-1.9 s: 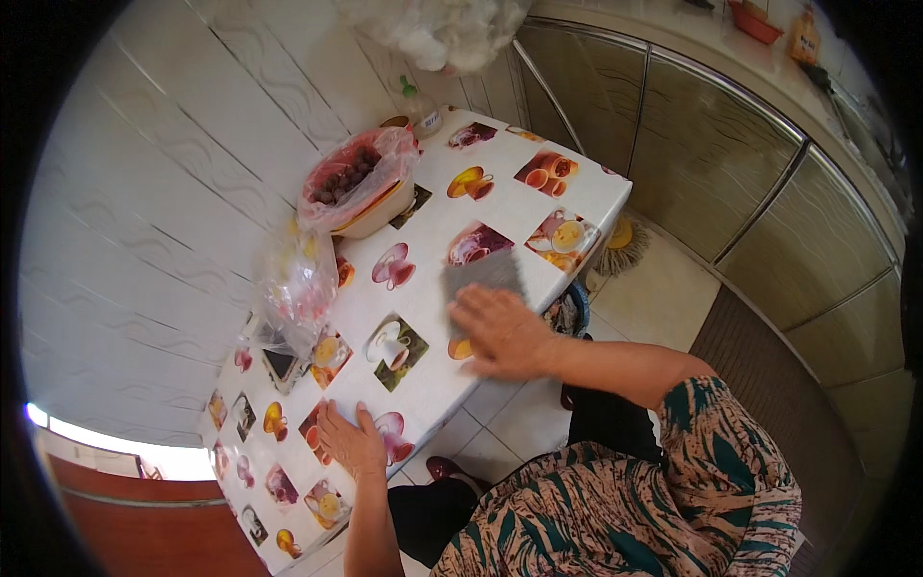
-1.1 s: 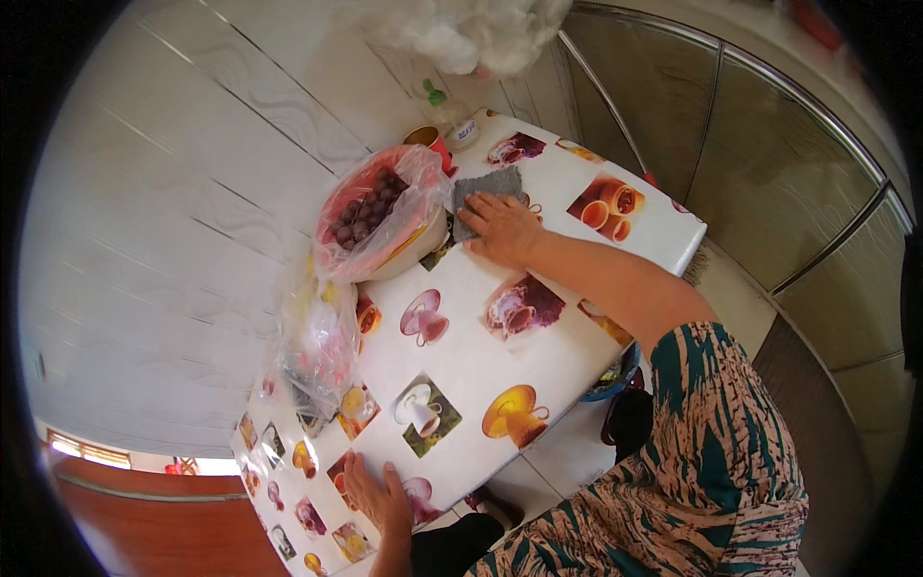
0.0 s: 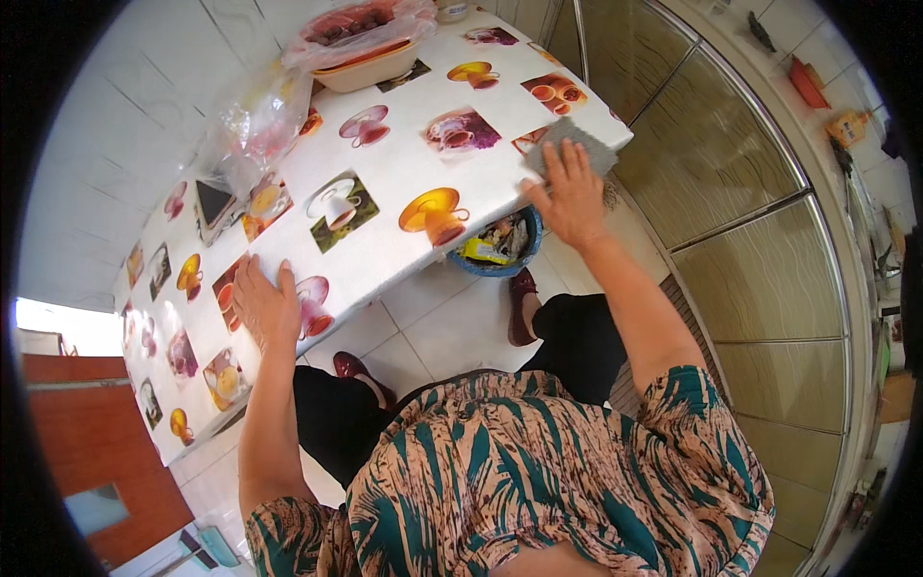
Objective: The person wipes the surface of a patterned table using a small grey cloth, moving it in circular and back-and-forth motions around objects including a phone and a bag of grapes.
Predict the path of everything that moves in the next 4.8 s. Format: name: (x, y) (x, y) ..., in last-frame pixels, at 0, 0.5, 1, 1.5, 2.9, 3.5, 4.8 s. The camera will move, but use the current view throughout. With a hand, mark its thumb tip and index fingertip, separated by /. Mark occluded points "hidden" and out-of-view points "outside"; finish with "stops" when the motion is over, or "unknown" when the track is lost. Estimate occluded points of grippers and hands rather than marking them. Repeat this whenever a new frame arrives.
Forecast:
small grey cleaning cloth: (571, 156) (358, 257) (499, 169) (323, 274) (321, 282) (166, 434) (339, 251)
left hand: (281, 267)/(250, 258) (275, 257)/(254, 253) (277, 255)/(259, 251) (269, 261)/(264, 252) (353, 284)/(319, 251) (170, 424)/(156, 430) (367, 265)/(341, 228)
right hand: (523, 185)/(547, 144) (349, 329)/(331, 274) (454, 208)/(467, 167) (357, 241)/(349, 209) (440, 193)/(453, 158) (447, 196)/(453, 160) (430, 200)/(447, 162)

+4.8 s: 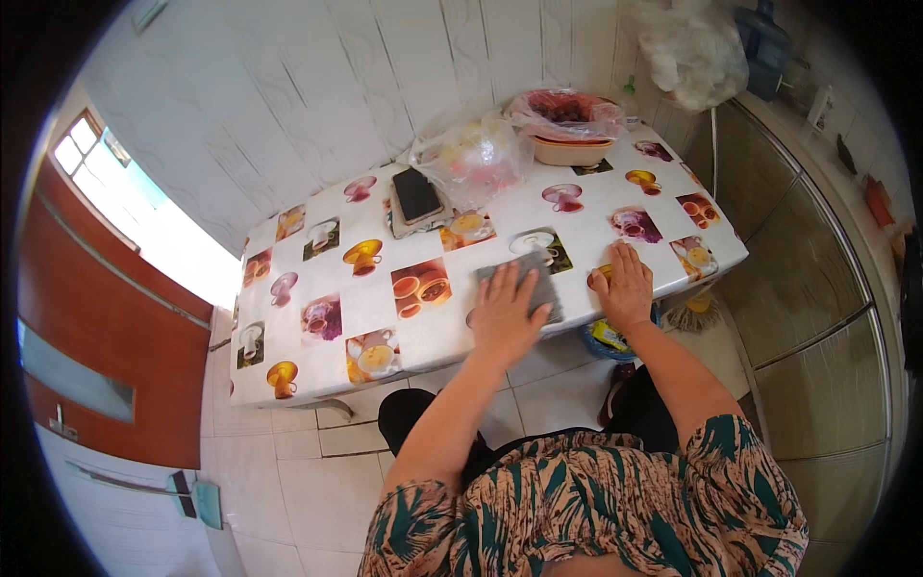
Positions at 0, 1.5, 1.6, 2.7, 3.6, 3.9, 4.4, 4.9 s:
small grey cleaning cloth: (519, 288) (304, 227) (288, 244) (462, 284) (455, 292) stops
black smartphone: (415, 193) (415, 193) (415, 193) (415, 193) (375, 213) (360, 236) (357, 233) (332, 236)
flat light grey pouch: (417, 218) (417, 218) (417, 218) (417, 218) (386, 221) (374, 246) (369, 238) (364, 247)
left hand: (540, 307)/(526, 271) (320, 220)/(302, 217) (301, 235)/(284, 234) (477, 264)/(437, 238) (390, 246)/(370, 217) (385, 271)/(348, 240) (379, 253)/(333, 245) (330, 260)/(306, 264)
right hand: (598, 273)/(616, 247) (624, 289)/(631, 255) (623, 289)/(630, 255) (595, 267)/(613, 250) stops

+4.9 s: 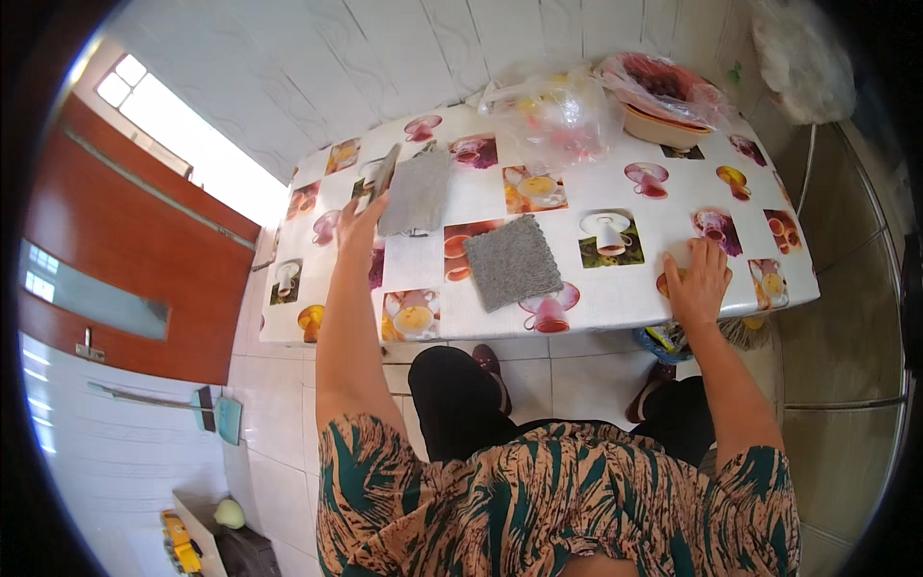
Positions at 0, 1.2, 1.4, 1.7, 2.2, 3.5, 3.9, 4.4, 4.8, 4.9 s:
small grey cleaning cloth: (512, 263) (512, 263) (512, 263) (512, 263) (512, 263) (715, 254) (537, 276) (665, 243) stops
black smartphone: (382, 177) (346, 265) stops
flat light grey pouch: (417, 192) (439, 150) (459, 125) (462, 129) (462, 129) (462, 129) (462, 129) (462, 129) (460, 123) (453, 122)
floral patterned pouch: (417, 231) (438, 184) (467, 155) stops
left hand: (377, 203)/(351, 204) (445, 192)/(424, 170) (467, 170)/(443, 146) (506, 228)/(495, 194) (481, 265)/(468, 236) (439, 279)/(429, 261) (438, 278)/(429, 261) (465, 197)/(454, 178) (476, 151)/(459, 136) (463, 144)/(451, 135)
right hand: (668, 258)/(689, 244) (670, 260)/(691, 245) (666, 262)/(689, 246) (668, 262)/(691, 247) (664, 253)/(686, 240) (695, 265)/(722, 240) (520, 309)/(529, 254) (650, 259)/(667, 222) stops

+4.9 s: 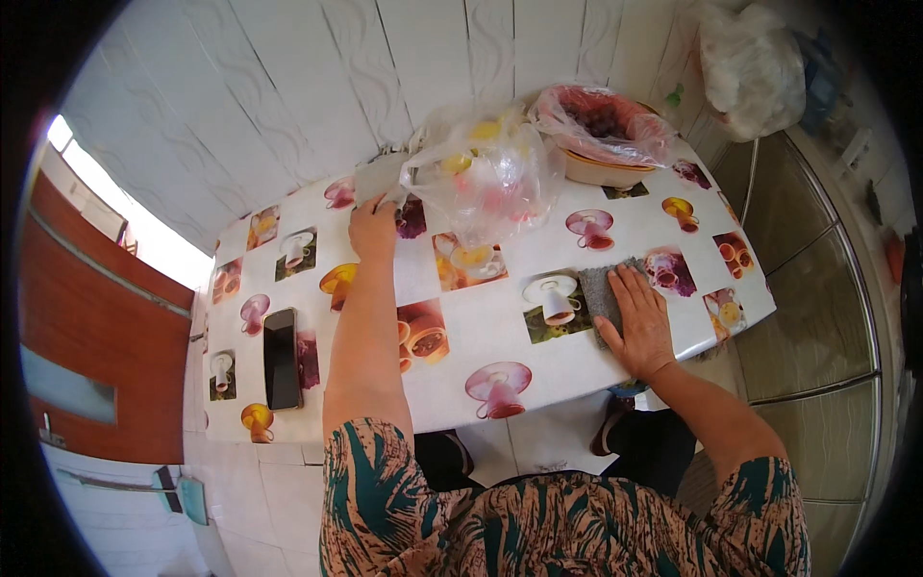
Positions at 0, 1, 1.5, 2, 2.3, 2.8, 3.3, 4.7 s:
small grey cleaning cloth: (614, 294) (614, 294) (614, 294) (614, 294) (614, 294) (614, 291) (470, 371) (745, 276)
flat light grey pouch: (381, 182) (346, 184) (348, 186) (384, 184) (387, 194) stops
left hand: (393, 205)/(380, 195) (339, 214)/(348, 213) (347, 211)/(353, 216) (388, 210)/(368, 199) (401, 262)/(375, 241) (403, 356)/(383, 330) (401, 352)/(382, 327) (384, 362)/(369, 335)
right hand: (604, 319)/(618, 274) (602, 318)/(619, 273) (604, 317)/(619, 274) (605, 316)/(620, 273) (602, 316)/(617, 273) (600, 308)/(615, 266) (458, 403)/(465, 346) (731, 274)/(752, 265)

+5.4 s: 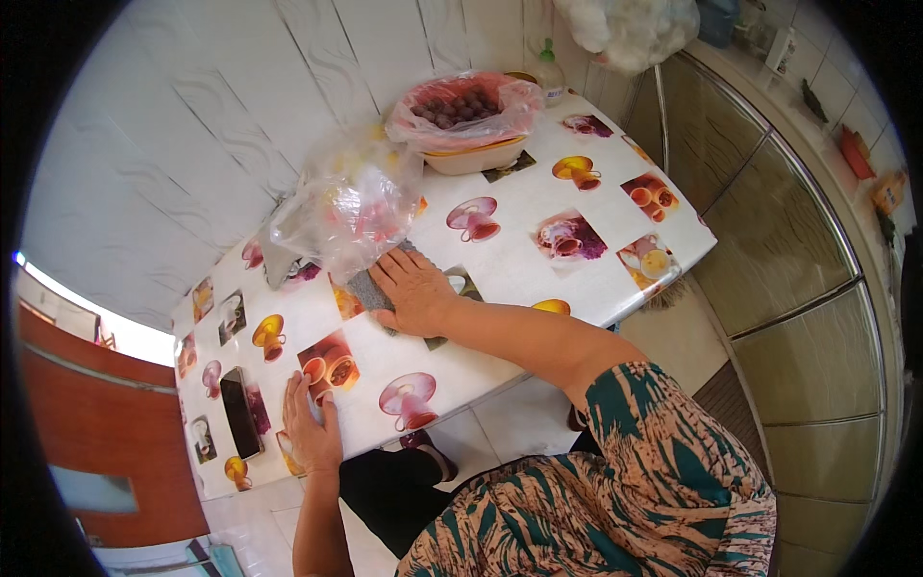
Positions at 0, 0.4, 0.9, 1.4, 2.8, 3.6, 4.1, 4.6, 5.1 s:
small grey cleaning cloth: (384, 280) (617, 204) (528, 255) (367, 368) (309, 422) (266, 359) (365, 283) (373, 282) (294, 370)
left hand: (324, 398)/(305, 378) (328, 395)/(307, 374) (332, 387)/(310, 368) (321, 383)/(302, 367) (331, 413)/(300, 389) (303, 345)/(271, 329) (420, 277)/(384, 253) (407, 285)/(394, 258) (329, 370)/(306, 344)
right hand: (382, 306)/(383, 259) (605, 217)/(622, 192) (510, 277)/(528, 236) (397, 351)/(388, 310) (549, 276)/(576, 239) stops

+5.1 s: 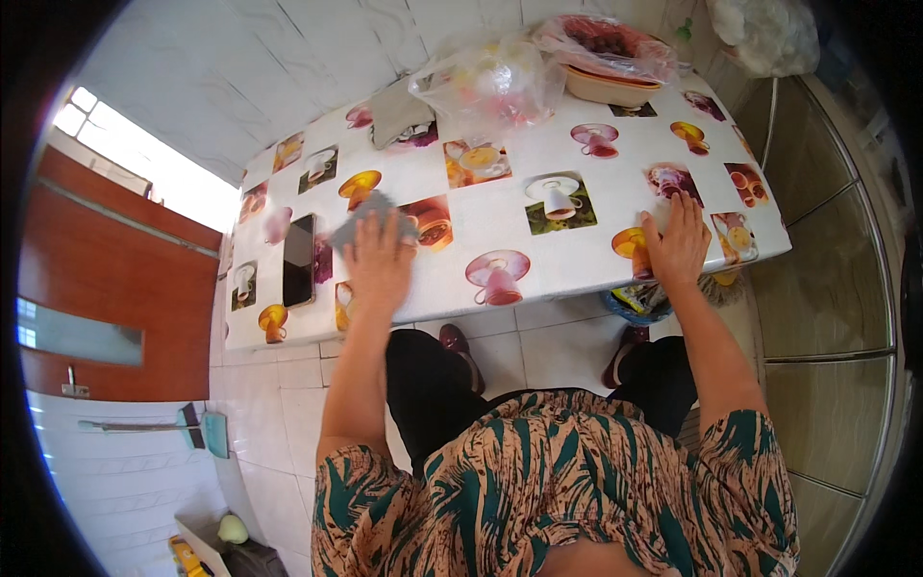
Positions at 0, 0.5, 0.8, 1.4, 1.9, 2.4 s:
small grey cleaning cloth: (372, 229) (449, 255) (348, 279) (488, 244) (476, 239) (556, 140)
left hand: (409, 240)/(392, 210) (488, 279)/(475, 240) (391, 283)/(367, 255) (518, 276)/(499, 228) (506, 273)/(491, 224) (573, 173)/(557, 133)
right hand: (647, 217)/(678, 193) (649, 210)/(677, 188) (657, 206)/(671, 185) (668, 351)/(678, 345) (649, 365)/(656, 361) (645, 433)/(651, 421)

